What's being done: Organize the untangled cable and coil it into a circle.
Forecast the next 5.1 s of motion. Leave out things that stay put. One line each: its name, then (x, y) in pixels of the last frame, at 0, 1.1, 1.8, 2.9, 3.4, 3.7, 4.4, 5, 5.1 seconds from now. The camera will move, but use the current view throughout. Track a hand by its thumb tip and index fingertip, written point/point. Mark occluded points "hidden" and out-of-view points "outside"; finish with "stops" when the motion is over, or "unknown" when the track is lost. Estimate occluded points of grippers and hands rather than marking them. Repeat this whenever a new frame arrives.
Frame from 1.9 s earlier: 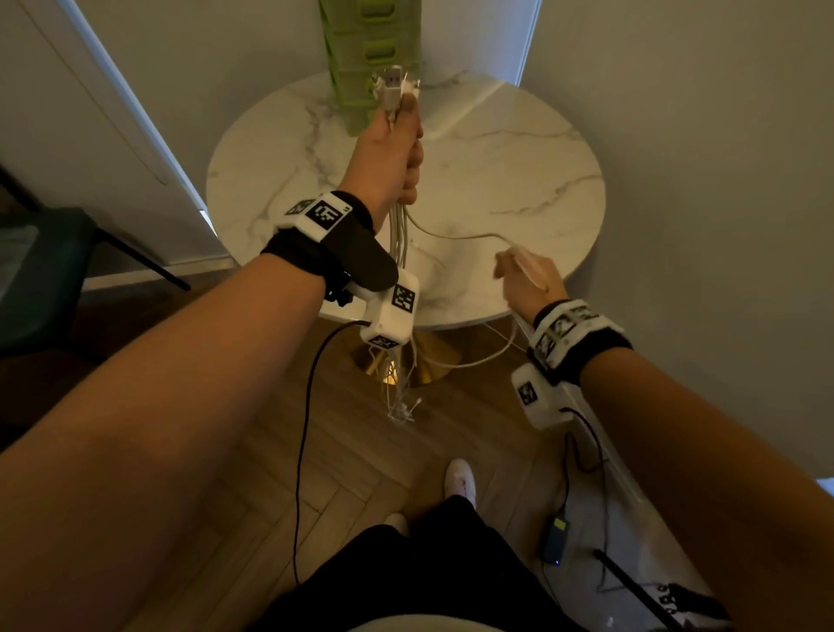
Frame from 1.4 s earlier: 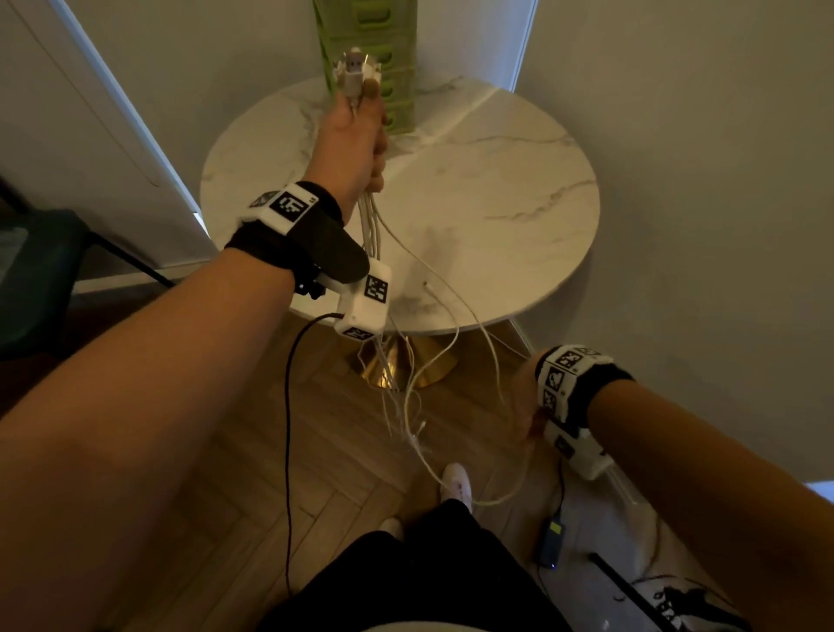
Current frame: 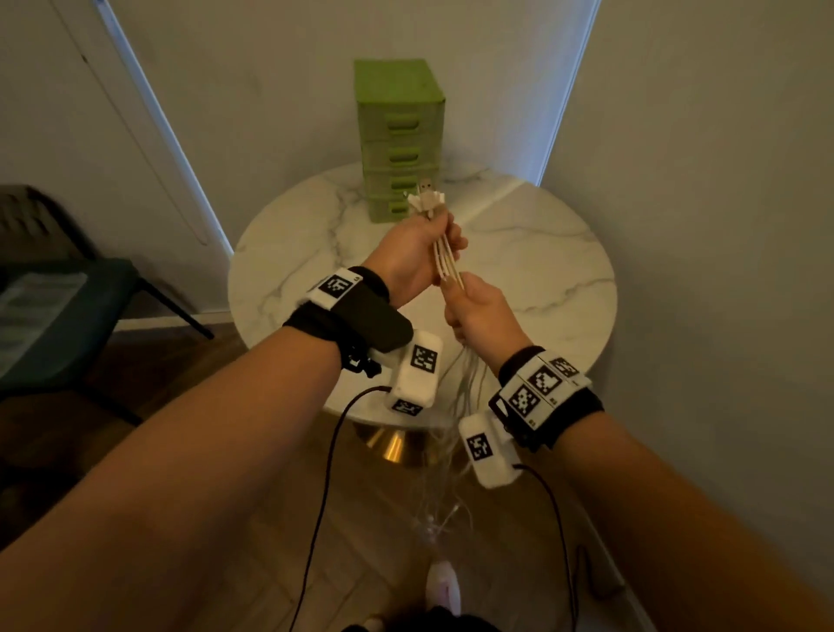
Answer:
bundle of white USB cables: (448, 267) (472, 193) (442, 164) (455, 86) (441, 109) (455, 137) (440, 145) (427, 157) (427, 165)
left hand: (441, 208)/(453, 223) (462, 202)/(436, 209) (396, 159)/(377, 156) (382, 104)/(401, 138) (385, 120)/(397, 143) (391, 108)/(386, 134) (421, 92)/(418, 137) (430, 124)/(429, 144) (443, 141)/(444, 154)
right hand: (445, 274)/(435, 293) (488, 198)/(491, 213) (489, 187)/(489, 204) (468, 161)/(455, 165) (463, 165)/(445, 175) (512, 180)/(506, 187) (461, 203)/(469, 208) (458, 191)/(472, 205) (445, 193)/(455, 202)

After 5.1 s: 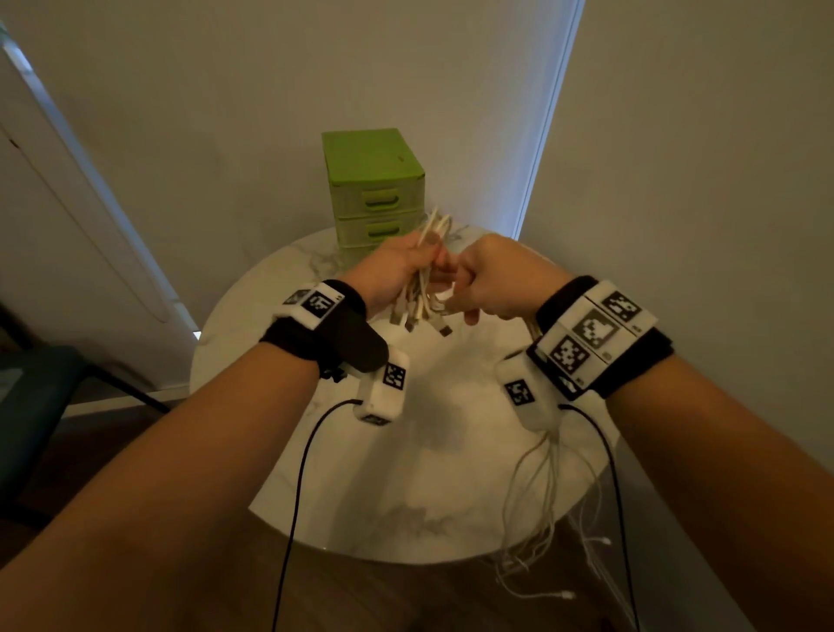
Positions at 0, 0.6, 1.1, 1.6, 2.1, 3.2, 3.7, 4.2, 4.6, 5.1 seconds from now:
bundle of white USB cables: (425, 271) (438, 278) (434, 274) (417, 273) (415, 278) (418, 251) (397, 239) (428, 244) (428, 239) (417, 228)
left hand: (440, 241)/(444, 259) (440, 241)/(443, 287) (408, 261)/(390, 281) (393, 265)/(386, 286) (416, 276)/(400, 289) (364, 201)/(362, 252) (342, 189)/(340, 231) (389, 195)/(383, 249) (395, 185)/(383, 244) (386, 167)/(384, 217)
right hand: (450, 302)/(461, 311) (460, 264)/(467, 288) (471, 283)/(459, 299) (471, 301)/(467, 308) (422, 284)/(426, 313) (466, 239)/(461, 255) (479, 328)/(474, 345) (443, 300)/(432, 320) (442, 339)/(443, 351) (431, 337)/(416, 325)

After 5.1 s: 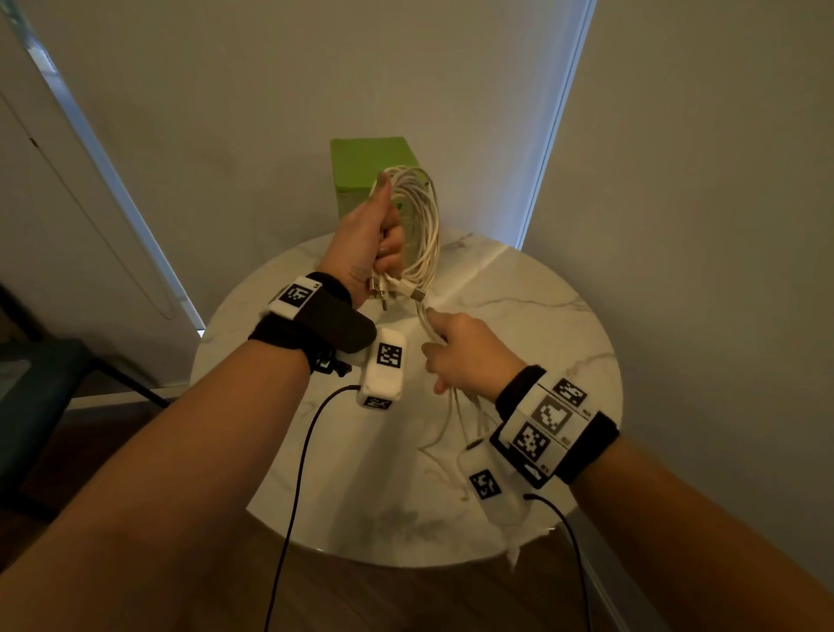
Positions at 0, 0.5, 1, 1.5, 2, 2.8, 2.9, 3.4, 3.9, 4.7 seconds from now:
bundle of white USB cables: (414, 235) (394, 219) (402, 277) (401, 309) (411, 308) (400, 260) (399, 260) (411, 255) (423, 243) (441, 226)
left hand: (386, 174)/(382, 223) (376, 167)/(376, 203) (420, 227)/(436, 233) (456, 311)/(441, 301) (412, 299)/(386, 282) (382, 232)/(354, 256) (376, 231)/(352, 259) (384, 224)/(360, 253) (395, 222)/(370, 261) (396, 189)/(433, 234)
right hand: (426, 342)/(412, 329) (432, 323)/(427, 299) (406, 293)/(405, 232) (412, 293)/(412, 266) (437, 260)/(426, 260) (463, 248)/(472, 271) (466, 249)/(473, 271) (465, 281)/(457, 299) (486, 230)/(452, 238) (473, 222)/(478, 216)

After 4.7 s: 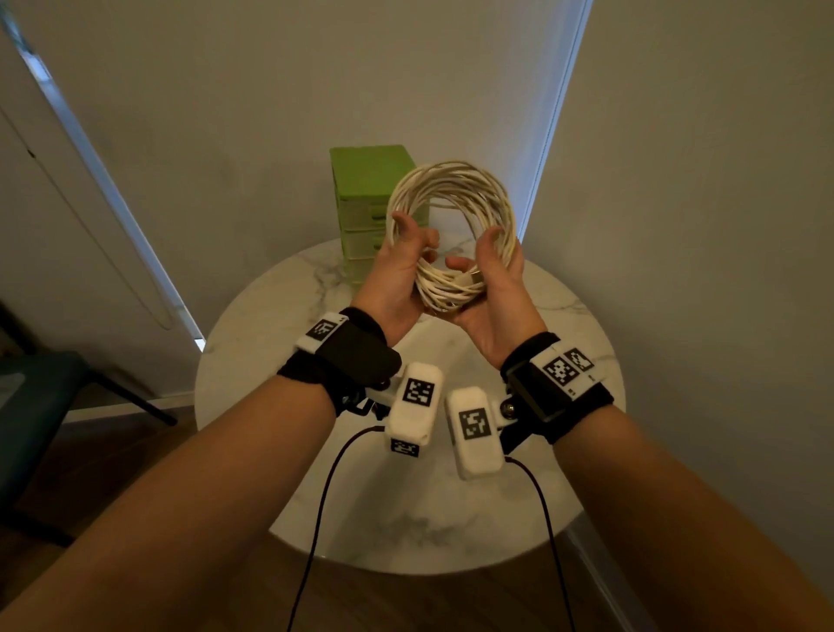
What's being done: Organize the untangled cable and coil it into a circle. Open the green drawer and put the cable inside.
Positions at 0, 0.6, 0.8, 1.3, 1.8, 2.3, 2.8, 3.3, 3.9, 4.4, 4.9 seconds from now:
bundle of white USB cables: (451, 235) (432, 297) (442, 299) (453, 276) (449, 297) (450, 304) (458, 305) (415, 303) (384, 315) (385, 312) (391, 315)
translucent drawer with green handle: (389, 289) (389, 289) (389, 289) (389, 289) (389, 289) (390, 287) (391, 302) (400, 325) (396, 334) stops
left hand: (407, 199)/(443, 243) (413, 288)/(436, 321) (422, 288)/(437, 287) (444, 257)/(460, 273) (410, 271)/(430, 296) (385, 279)/(396, 287) (390, 288)/(397, 302) (394, 328)/(398, 343) (358, 319)/(357, 333) (380, 333)/(365, 303) (388, 336)/(374, 310)
right hand: (483, 230)/(485, 224) (436, 312)/(456, 287) (456, 315)/(465, 295) (463, 275)/(444, 277) (458, 311)/(467, 296) (459, 316)/(471, 296) (470, 316)/(480, 296) (433, 308)/(430, 292) (397, 310)/(403, 298) (391, 318)/(409, 284) (408, 328)/(406, 304)

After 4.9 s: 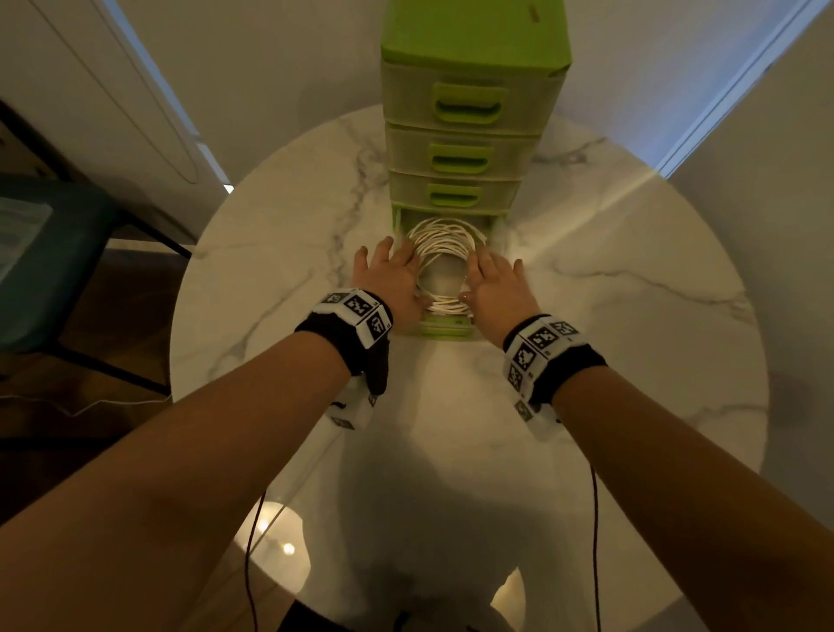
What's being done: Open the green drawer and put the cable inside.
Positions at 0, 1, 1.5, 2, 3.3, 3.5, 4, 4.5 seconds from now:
bundle of white USB cables: (444, 263) (440, 261) (443, 258) (439, 244) (444, 224) (446, 213) hidden hidden
translucent drawer with green handle: (447, 296) (447, 296) (447, 296) (447, 296) (442, 265) (445, 245) (445, 223) (450, 248)
green plastic drawer cabinet: (468, 108) (468, 108) (468, 108) (468, 108) (468, 108) (468, 108) (467, 89) (473, 133)
left hand: (431, 297)/(422, 248) (433, 311)/(403, 237) (420, 290)/(393, 236) (399, 284)/(389, 230) (398, 286)/(375, 226) (407, 260)/(376, 202) (419, 221)/(398, 168) (413, 231)/(391, 221)
right hand: (462, 293)/(471, 251) (480, 277)/(474, 244) (449, 304)/(436, 264) (460, 278)/(456, 254) (479, 294)/(512, 239) (472, 266)/(530, 199) (462, 228)/(496, 184) (483, 238)/(515, 230)

